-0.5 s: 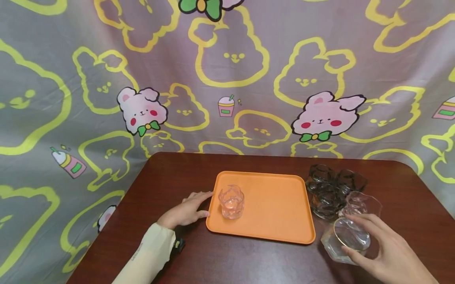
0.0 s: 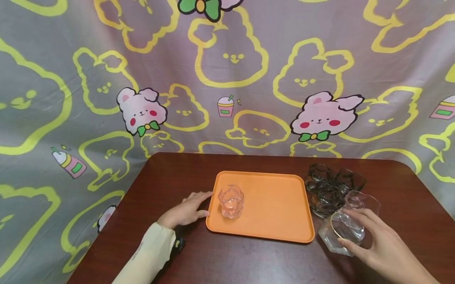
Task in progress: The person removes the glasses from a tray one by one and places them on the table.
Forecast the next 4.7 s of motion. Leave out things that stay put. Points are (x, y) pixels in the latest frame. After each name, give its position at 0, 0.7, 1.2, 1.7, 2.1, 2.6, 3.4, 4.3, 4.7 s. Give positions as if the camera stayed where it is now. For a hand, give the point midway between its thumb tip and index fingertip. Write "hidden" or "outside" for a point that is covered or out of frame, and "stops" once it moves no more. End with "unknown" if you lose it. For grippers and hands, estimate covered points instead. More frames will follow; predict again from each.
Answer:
clear faceted glass with gold rim: (341, 233) (332, 225) stops
right hand: (340, 227) (334, 224) (330, 215) (304, 195) (275, 187) (238, 192) (228, 190) (227, 198) (226, 198)

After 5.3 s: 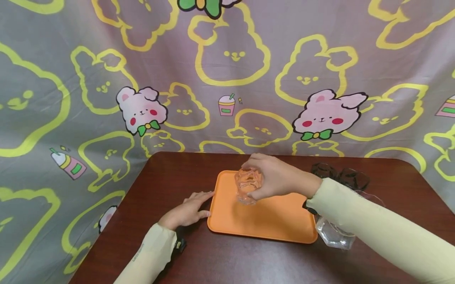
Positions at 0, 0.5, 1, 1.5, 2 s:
pale pink faceted glass: (248, 185) (290, 173) (332, 182) (399, 210) (407, 254)
right hand: (245, 183) (286, 170) (330, 179) (400, 206) (403, 250)

